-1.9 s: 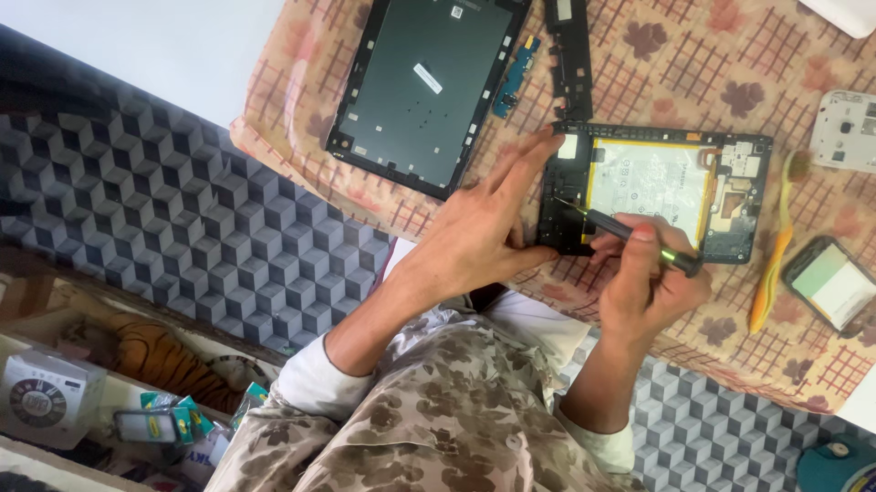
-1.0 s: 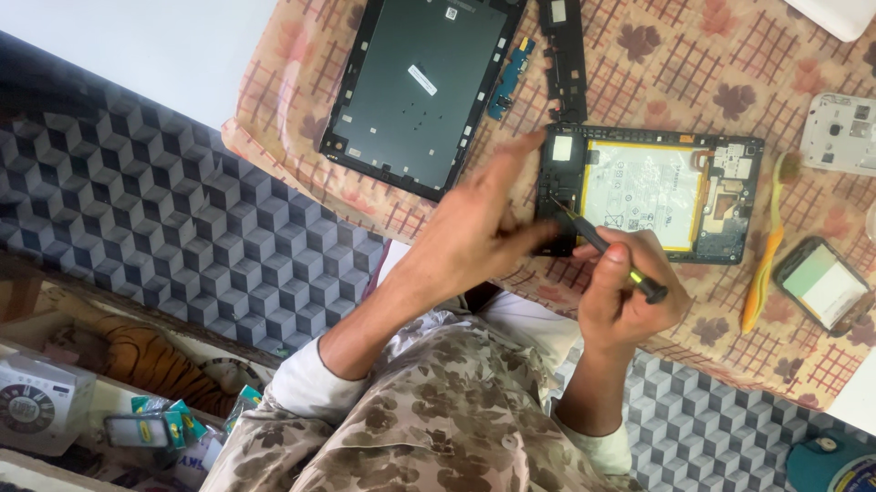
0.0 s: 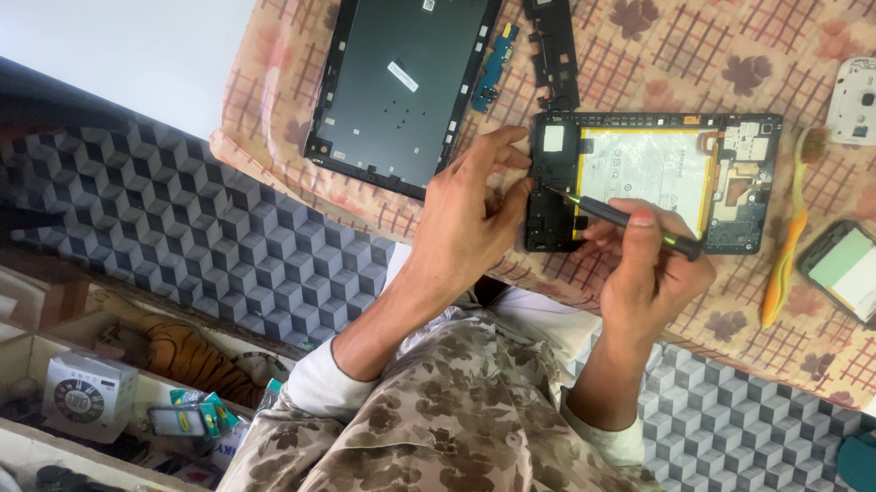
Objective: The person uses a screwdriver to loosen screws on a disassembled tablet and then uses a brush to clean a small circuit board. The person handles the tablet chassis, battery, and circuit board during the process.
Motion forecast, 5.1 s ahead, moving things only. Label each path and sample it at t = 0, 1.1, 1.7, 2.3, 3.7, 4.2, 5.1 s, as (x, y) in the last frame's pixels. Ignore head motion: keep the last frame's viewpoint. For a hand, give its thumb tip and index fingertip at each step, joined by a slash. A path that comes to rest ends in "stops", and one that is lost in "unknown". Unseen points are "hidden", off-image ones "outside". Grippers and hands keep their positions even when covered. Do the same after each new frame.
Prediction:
black and green precision screwdriver: (627, 221) (629, 221) (617, 224) (622, 220) (623, 232) (602, 244) (623, 265)
right hand: (648, 211)/(619, 203) (648, 212)/(618, 205) (628, 211)/(604, 203) (644, 214)/(610, 211) (635, 226)/(613, 216) (606, 230)/(596, 217) (635, 276)/(628, 250)

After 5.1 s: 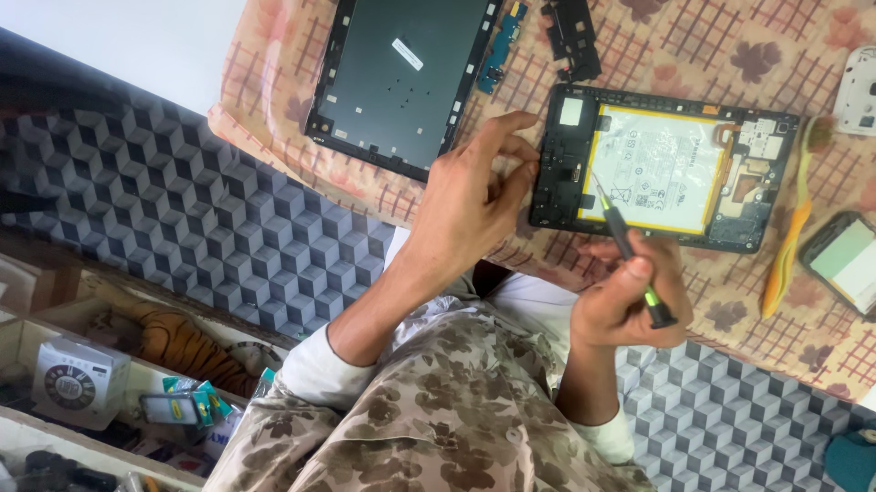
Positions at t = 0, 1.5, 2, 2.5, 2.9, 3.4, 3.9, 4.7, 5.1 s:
black and green precision screwdriver: (630, 253) (677, 258) (684, 260) (674, 266) (657, 238) (533, 289) (690, 298) (585, 284) (546, 286)
open tablet chassis with battery: (662, 168) (647, 175) (644, 175) (653, 178) (654, 178) (656, 176) (655, 178) (650, 177) (653, 168)
left hand: (522, 173)/(526, 116) (571, 195)/(570, 174) (557, 225)/(569, 186) (556, 226)/(555, 203) (558, 226)/(552, 208) (558, 230)/(560, 212) (557, 231)/(563, 205) (564, 209)/(567, 175) (564, 203)/(570, 170)
right hand: (642, 263)/(635, 238) (657, 248)/(677, 237) (675, 245)/(705, 239) (643, 259)/(693, 263) (608, 233)/(645, 227) (533, 282)/(520, 282) (663, 285)/(704, 276) (563, 253)/(582, 253) (535, 276)/(529, 262)

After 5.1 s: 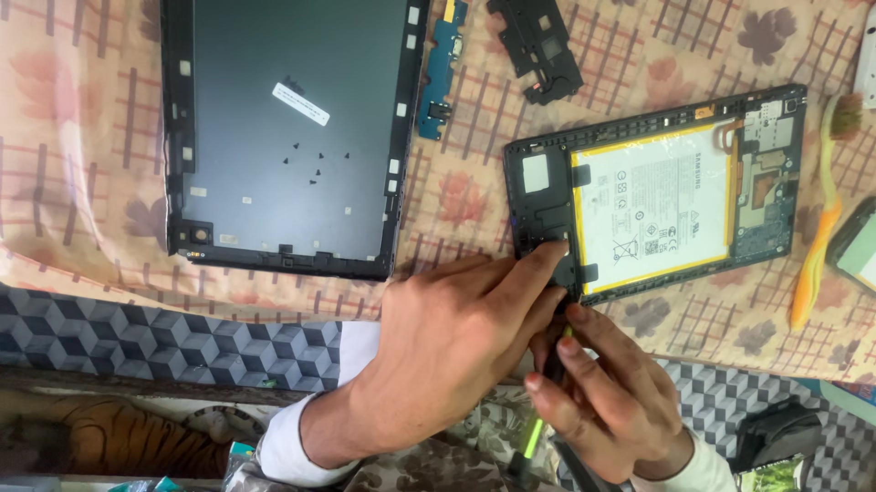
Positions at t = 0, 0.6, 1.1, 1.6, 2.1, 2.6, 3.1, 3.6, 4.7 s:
black and green precision screwdriver: (547, 383) (796, 406) (765, 301) (743, 299) (744, 302) (743, 299) (736, 298) (736, 291) (827, 359)
left hand: (557, 294)/(556, 244) (568, 294)/(556, 227) (569, 274)/(528, 193) (536, 338)/(544, 319) (522, 327)/(532, 312) (487, 234)/(483, 211) (481, 285)/(568, 214) (487, 276)/(569, 213) (560, 283)/(522, 152)
right hand: (527, 357)/(520, 364) (801, 383)/(873, 380) (720, 310)/outside (699, 307)/(870, 316) (706, 293)/(706, 275) (697, 304)/(695, 281) (703, 305)/(698, 275) (697, 299)/(699, 276) (803, 357)/(805, 328)

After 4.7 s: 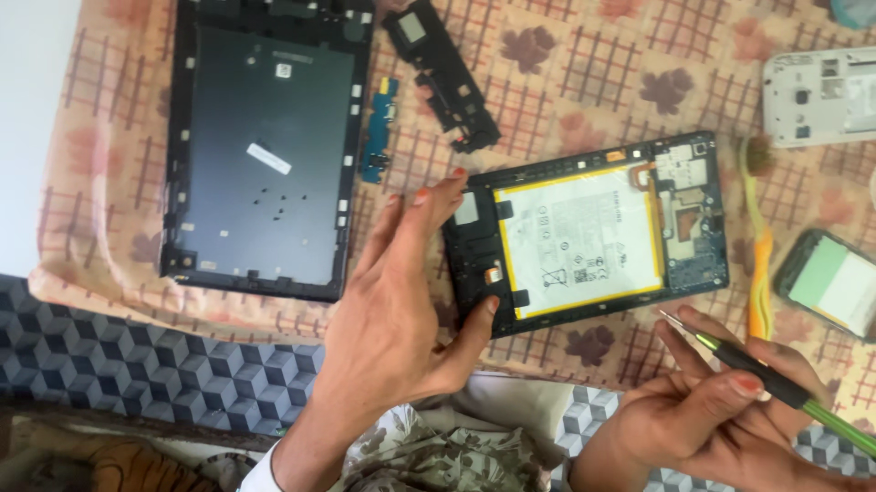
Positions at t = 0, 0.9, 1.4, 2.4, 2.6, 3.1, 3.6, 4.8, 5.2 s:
black and green precision screwdriver: (773, 383) (809, 409) (780, 359) (756, 369) (774, 385) (770, 386) (752, 391) (744, 375) (791, 205)
left hand: (485, 299)/(417, 185) (490, 278)/(443, 178) (489, 280)/(470, 196) (482, 292)/(380, 178) (497, 283)/(351, 185) (513, 306)/(363, 190) (488, 283)/(362, 196) (456, 280)/(454, 209) (535, 337)/(494, 209)
right hand: (747, 379)/(756, 353) (756, 373)/outside (720, 330)/outside (713, 349)/outside (718, 346)/outside (727, 344)/outside (714, 342)/(846, 464) (708, 342)/(860, 392) (723, 198)/(772, 184)

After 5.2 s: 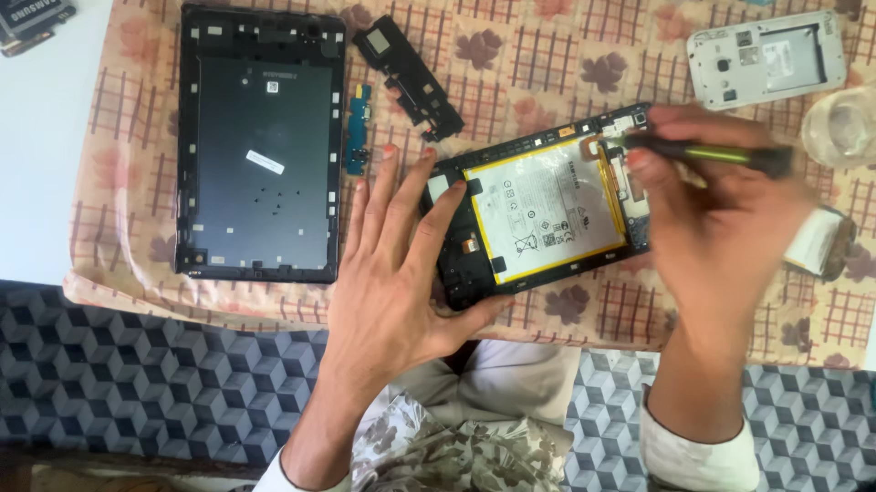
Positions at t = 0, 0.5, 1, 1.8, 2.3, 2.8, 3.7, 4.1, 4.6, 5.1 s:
black and green precision screwdriver: (695, 152) (785, 240) (723, 183) (717, 207) (715, 203) (699, 186) (729, 151) (712, 143) (640, 151) (726, 174)
open tablet chassis with battery: (545, 206) (553, 201) (551, 213) (549, 220) (548, 223) (547, 218) (545, 226) (545, 229) (546, 225) (547, 221)
left hand: (506, 298)/(455, 187) (506, 298)/(443, 176) (484, 305)/(464, 140) (563, 277)/(533, 186) (569, 285)/(532, 195) (579, 295)/(530, 183) (572, 317)/(532, 188) (570, 316)/(532, 186) (572, 302)/(533, 177) (570, 284)/(539, 190)
right hand: (645, 156)/(676, 136) (766, 243)/outside (701, 183)/(825, 193) (682, 200)/(694, 193) (680, 190)/(730, 172) (635, 178)/(684, 142) (702, 143)/(815, 92) (666, 140)/(674, 130) (622, 170)/(654, 157) (692, 165)/(691, 169)

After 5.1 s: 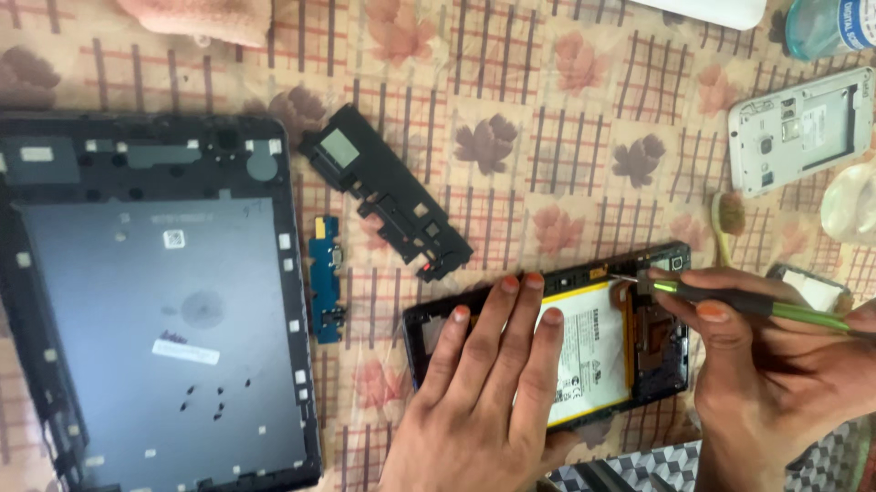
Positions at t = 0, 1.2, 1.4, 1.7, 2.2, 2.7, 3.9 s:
black and green precision screwdriver: (750, 302) (786, 330) (726, 295) (719, 300) (694, 287) (667, 276) (554, 380)
open tablet chassis with battery: (550, 344) (585, 355) (548, 368) (546, 367) (534, 334) (526, 332) (533, 334)
left hand: (582, 421)/(543, 312) (589, 441)/(563, 282) (557, 444)/(552, 299) (552, 438)/(553, 300) (549, 415)/(535, 277) (550, 418)/(527, 274) (527, 398)/(534, 284)
right hand: (711, 284)/(704, 280) (769, 313)/(852, 339) (690, 282)/(844, 303) (670, 282)/(798, 304) (652, 269)/(794, 277) (628, 264)/(765, 273) (533, 426)/(546, 352)

